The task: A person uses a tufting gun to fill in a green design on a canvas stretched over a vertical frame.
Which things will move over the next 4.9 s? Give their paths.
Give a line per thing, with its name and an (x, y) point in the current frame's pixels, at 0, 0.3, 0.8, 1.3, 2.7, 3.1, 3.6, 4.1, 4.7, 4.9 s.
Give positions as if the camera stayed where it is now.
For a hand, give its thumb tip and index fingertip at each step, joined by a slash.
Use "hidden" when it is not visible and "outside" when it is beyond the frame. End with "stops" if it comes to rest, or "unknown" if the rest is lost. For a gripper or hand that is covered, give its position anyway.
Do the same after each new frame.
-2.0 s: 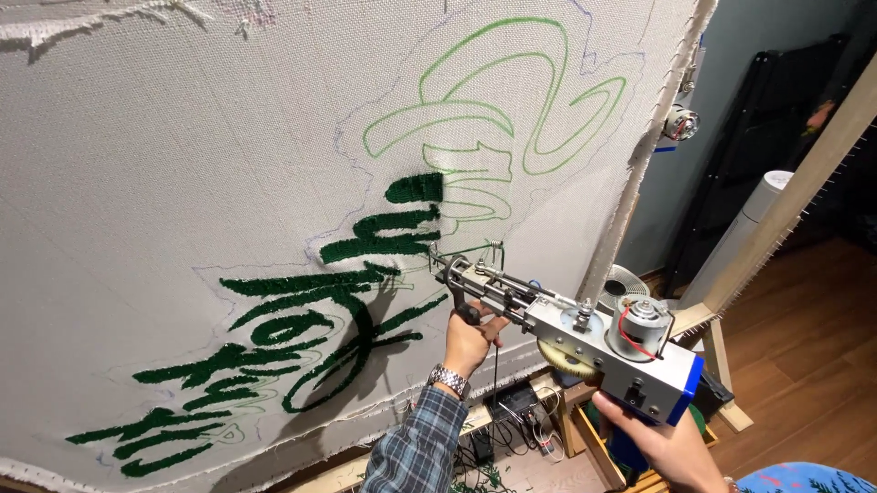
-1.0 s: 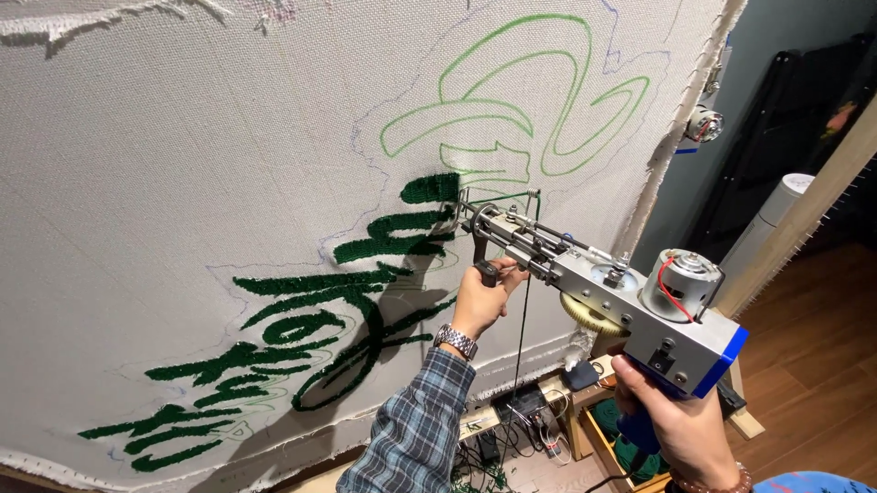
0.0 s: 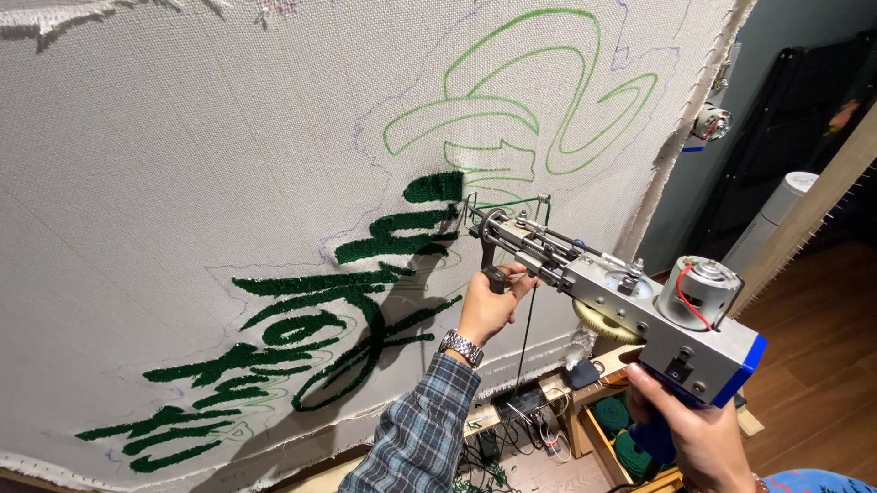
silver and blue tufting gun: (632, 312) (631, 308) (620, 299) (594, 279) (565, 246) (569, 238) (605, 259) (651, 288) (670, 297) (646, 301)
left hand: (531, 277)/(525, 276) (530, 274)/(526, 273) (526, 268)/(520, 268) (514, 256)/(505, 253) (500, 236)/(497, 231) (506, 223)/(492, 218) (523, 242)/(511, 229) (545, 264)/(534, 243) (565, 271)/(563, 271) (555, 284)/(555, 291)
right hand: (630, 369)/(645, 369) (630, 367)/(645, 372) (620, 358)/(636, 359) (590, 341)/(603, 330) (555, 298)/(562, 321) (557, 291)/(561, 303) (598, 320)/(613, 315) (649, 351)/(645, 346) (667, 365)/(681, 354) (650, 363)/(669, 368)

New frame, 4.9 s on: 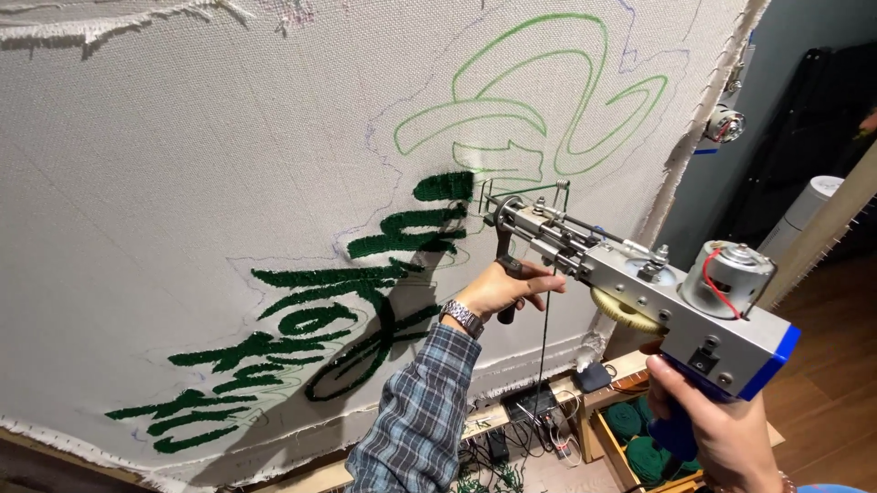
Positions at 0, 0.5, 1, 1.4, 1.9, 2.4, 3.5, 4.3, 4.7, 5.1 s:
silver and blue tufting gun: (650, 299) (635, 295) (587, 265) (617, 269) (680, 280) (672, 292) (653, 293) (620, 278) (570, 271) (561, 264)
left hand: (561, 281)/(561, 288) (550, 289)/(552, 286) (527, 249)/(515, 255) (537, 257)/(521, 244) (466, 200)/(459, 194) (461, 223)/(460, 235) (503, 244)/(499, 242) (537, 262)/(527, 258) (511, 247)/(497, 237) (512, 237)/(504, 235)
right hand: (652, 360)/(671, 365) (636, 356)/(649, 354) (581, 322)/(590, 312) (616, 322)/(626, 319) (682, 335)/(692, 342) (674, 352)/(685, 359) (658, 355)/(672, 352) (618, 335)/(627, 344) (562, 323)/(577, 304) (548, 312)/(564, 291)

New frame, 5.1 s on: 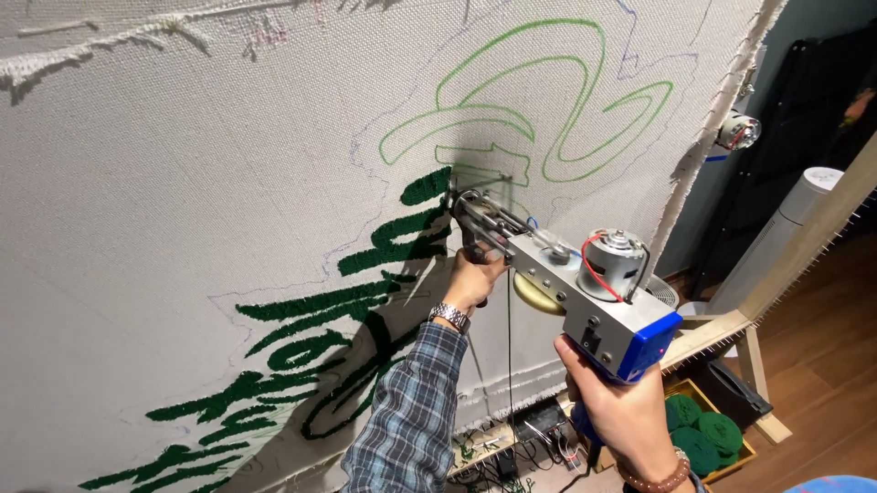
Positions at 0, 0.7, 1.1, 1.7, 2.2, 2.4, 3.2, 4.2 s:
silver and blue tufting gun: (566, 285) (584, 276) (625, 299) (672, 336) (697, 336) (705, 336) (696, 338) (680, 338)
left hand: (511, 254)/(501, 252) (517, 248)/(514, 237) (542, 279)/(531, 270) (566, 302)/(562, 308) (571, 296)/(564, 278) (461, 226)/(491, 229) (475, 221)/(457, 209) (530, 292)/(531, 273)
right hand: (560, 347)/(575, 320) (577, 340)/(584, 352) (627, 375)/(638, 364) (681, 414)/(694, 414) (704, 406)/(711, 408) (710, 407)/(719, 412) (706, 415)/(731, 429) (695, 418)/(711, 422)

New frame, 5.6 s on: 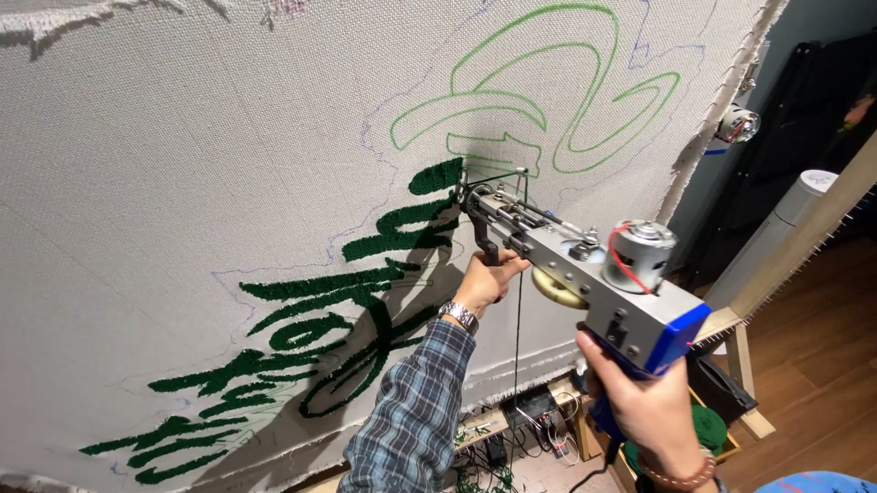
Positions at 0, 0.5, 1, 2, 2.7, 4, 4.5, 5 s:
silver and blue tufting gun: (586, 278) (575, 269) (641, 296) (691, 315) (667, 320) (647, 308) (651, 312) (644, 307)
left hand: (529, 260)/(521, 266) (518, 250)/(513, 244) (552, 272)/(554, 277) (460, 207)/(462, 203) (512, 266)/(510, 262) (550, 286)/(534, 266) (555, 285)/(545, 284) (553, 283)/(541, 282)
right hand: (581, 347)/(591, 340) (567, 330)/(577, 336) (647, 363)/(660, 358) (694, 387)/(710, 385) (674, 394)/(683, 411) (657, 373)/(671, 367) (661, 379)/(670, 384) (655, 374)/(669, 369)

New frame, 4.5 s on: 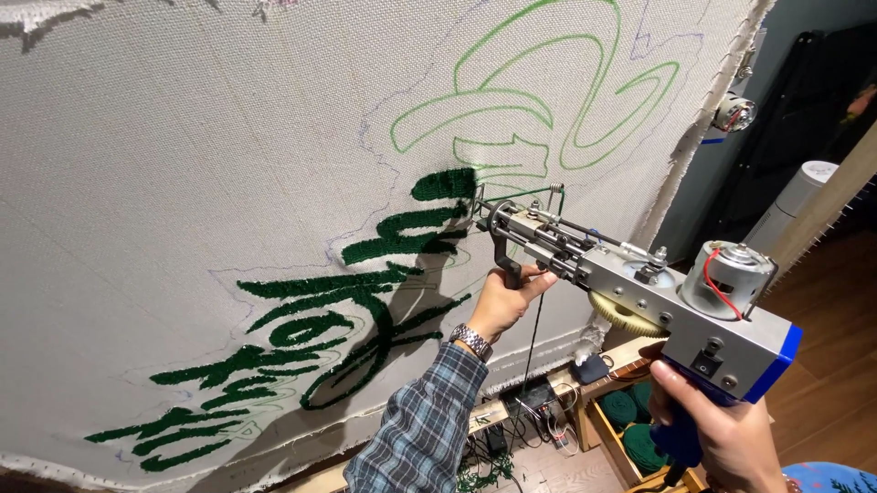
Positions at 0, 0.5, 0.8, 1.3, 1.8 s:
silver and blue tufting gun: (647, 301) (640, 296) (626, 283) (582, 259) (587, 252)
left hand: (553, 276)/(543, 275) (550, 273)/(539, 273) (546, 263)/(537, 263) (520, 242)/(513, 242) (522, 236)/(521, 230)
right hand: (655, 367)/(665, 372) (650, 362)/(664, 357) (628, 348)/(642, 360) (577, 321)/(594, 297) (580, 310)/(591, 325)

